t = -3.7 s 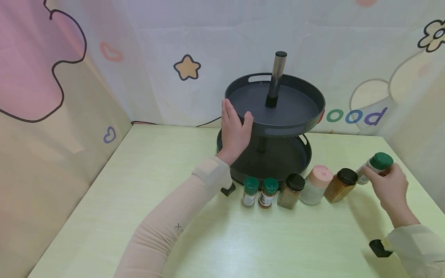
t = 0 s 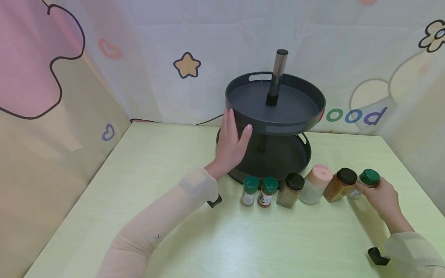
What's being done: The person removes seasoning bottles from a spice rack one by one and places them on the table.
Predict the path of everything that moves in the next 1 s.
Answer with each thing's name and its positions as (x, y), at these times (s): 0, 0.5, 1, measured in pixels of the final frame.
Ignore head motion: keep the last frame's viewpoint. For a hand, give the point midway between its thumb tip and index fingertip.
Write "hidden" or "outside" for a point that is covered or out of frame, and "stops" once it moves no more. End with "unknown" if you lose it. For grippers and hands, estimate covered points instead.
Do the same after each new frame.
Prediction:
left hand: (241, 118) (252, 143) unknown

